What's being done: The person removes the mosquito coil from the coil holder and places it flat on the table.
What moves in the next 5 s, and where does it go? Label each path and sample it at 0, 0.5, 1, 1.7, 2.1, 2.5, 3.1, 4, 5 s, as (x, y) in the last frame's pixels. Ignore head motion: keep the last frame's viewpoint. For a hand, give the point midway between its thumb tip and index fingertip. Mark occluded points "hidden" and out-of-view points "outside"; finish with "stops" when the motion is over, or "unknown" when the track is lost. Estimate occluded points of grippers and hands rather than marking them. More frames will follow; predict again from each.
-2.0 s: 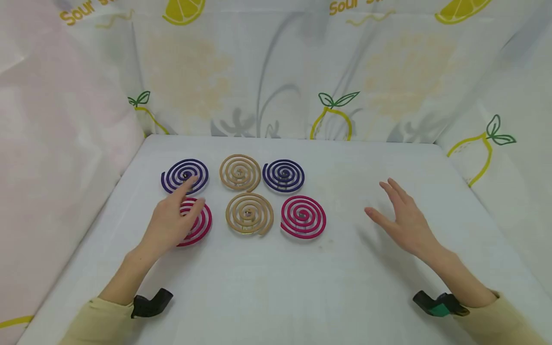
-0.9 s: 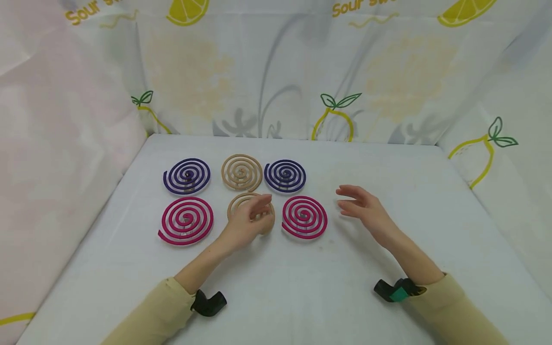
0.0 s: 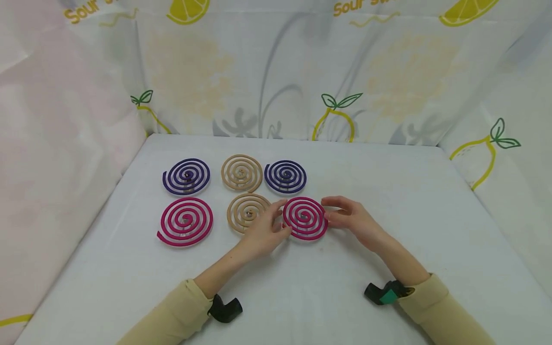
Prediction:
pink mosquito coil: (304, 218) (305, 218) (305, 217) (306, 215) (307, 214) (312, 203) (321, 189) (331, 172) (333, 151)
left hand: (285, 215) (285, 217) (283, 215) (284, 214) (284, 215) (288, 203) (296, 189) (306, 172) (309, 152)
right hand: (320, 208) (317, 212) (317, 210) (318, 209) (319, 207) (327, 198) (339, 187) (350, 170) (351, 151)

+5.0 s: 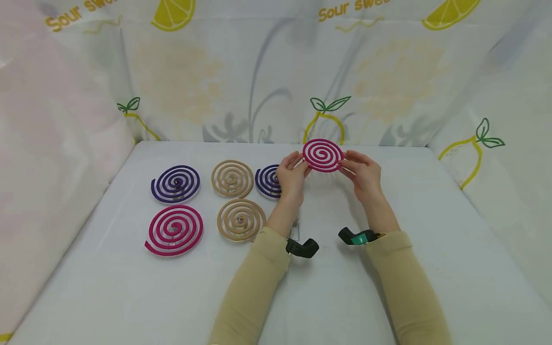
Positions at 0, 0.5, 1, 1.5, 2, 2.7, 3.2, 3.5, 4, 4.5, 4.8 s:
pink mosquito coil: (323, 154) (323, 152) (324, 157) (326, 163) stops
left hand: (299, 156) (300, 154) (306, 162) (309, 168) (309, 170) (313, 170) (313, 171) (312, 172) (313, 172) (316, 166) (309, 163)
right hand: (340, 153) (341, 151) (342, 156) (343, 162) (344, 165) (344, 166) (344, 165) (344, 165) (344, 165) (343, 154) (338, 148)

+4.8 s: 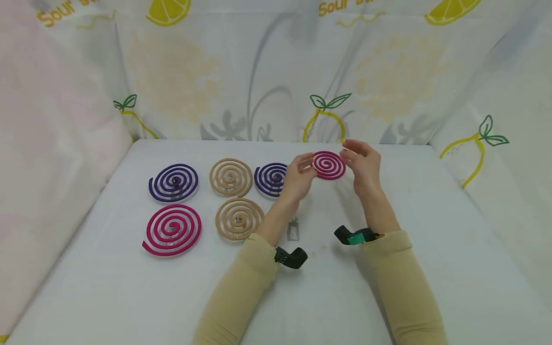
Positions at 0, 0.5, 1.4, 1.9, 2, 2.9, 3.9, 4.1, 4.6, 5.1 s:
left hand: (309, 162) (268, 163) (247, 168) (248, 171) (248, 171) (249, 173) (249, 171) stops
right hand: (338, 146) (317, 148) (298, 164) (294, 172) (293, 174) (291, 176) (292, 174) stops

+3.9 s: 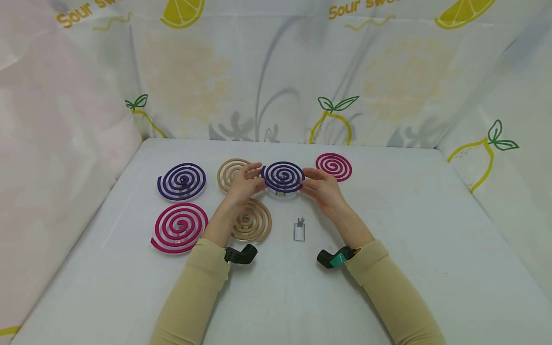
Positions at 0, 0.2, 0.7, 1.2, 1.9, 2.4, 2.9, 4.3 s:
purple mosquito coil: (283, 176) (284, 175) (284, 174) (285, 173) (299, 172) (320, 178) (330, 180) (342, 197)
left hand: (257, 172) (257, 172) (258, 171) (260, 170) (275, 174) (297, 176) (305, 177) (315, 188)
right hand: (298, 175) (298, 175) (300, 174) (301, 172) (315, 172) (337, 178) (346, 180) (359, 189)

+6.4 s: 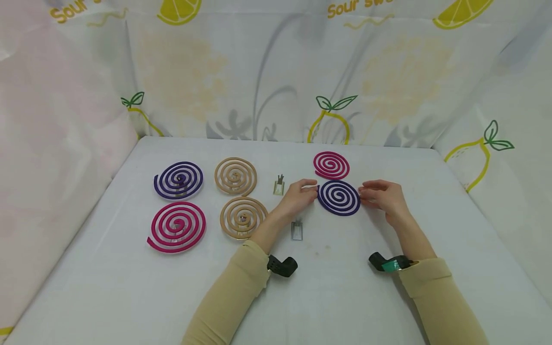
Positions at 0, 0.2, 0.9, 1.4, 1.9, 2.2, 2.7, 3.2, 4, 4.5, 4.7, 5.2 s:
tan mosquito coil: (244, 218) (244, 218) (244, 218) (244, 218) (244, 218) (244, 218) (244, 219) (244, 219) (244, 218) (245, 217) (251, 212) (274, 211)
left hand: (312, 187) (312, 187) (268, 191) (227, 194) (223, 203) (224, 208) (225, 212) (225, 215) (225, 213) (226, 210) (229, 206) (251, 206)
right hand: (359, 187) (359, 187) (315, 183) (287, 185) (267, 202) (263, 211) (260, 217) (259, 220) (260, 218) (262, 215) (266, 211) (290, 209)

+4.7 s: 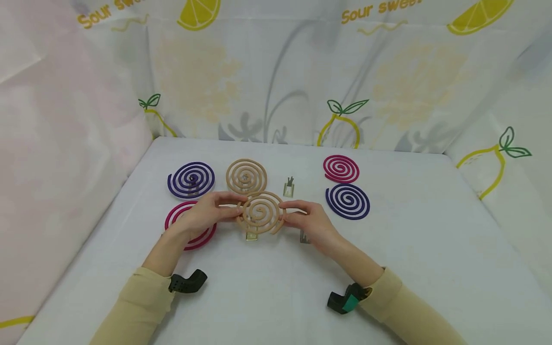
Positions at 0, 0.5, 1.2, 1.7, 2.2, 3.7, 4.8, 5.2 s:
tan mosquito coil: (261, 213) (284, 212) (311, 215) (327, 217) (338, 221) (356, 237) (359, 242) (358, 243)
left hand: (240, 207) (262, 207) (288, 208) (304, 207) (317, 213) (332, 231) stops
right hand: (276, 212) (300, 211) (326, 212) (343, 212) (355, 215) (371, 225) stops

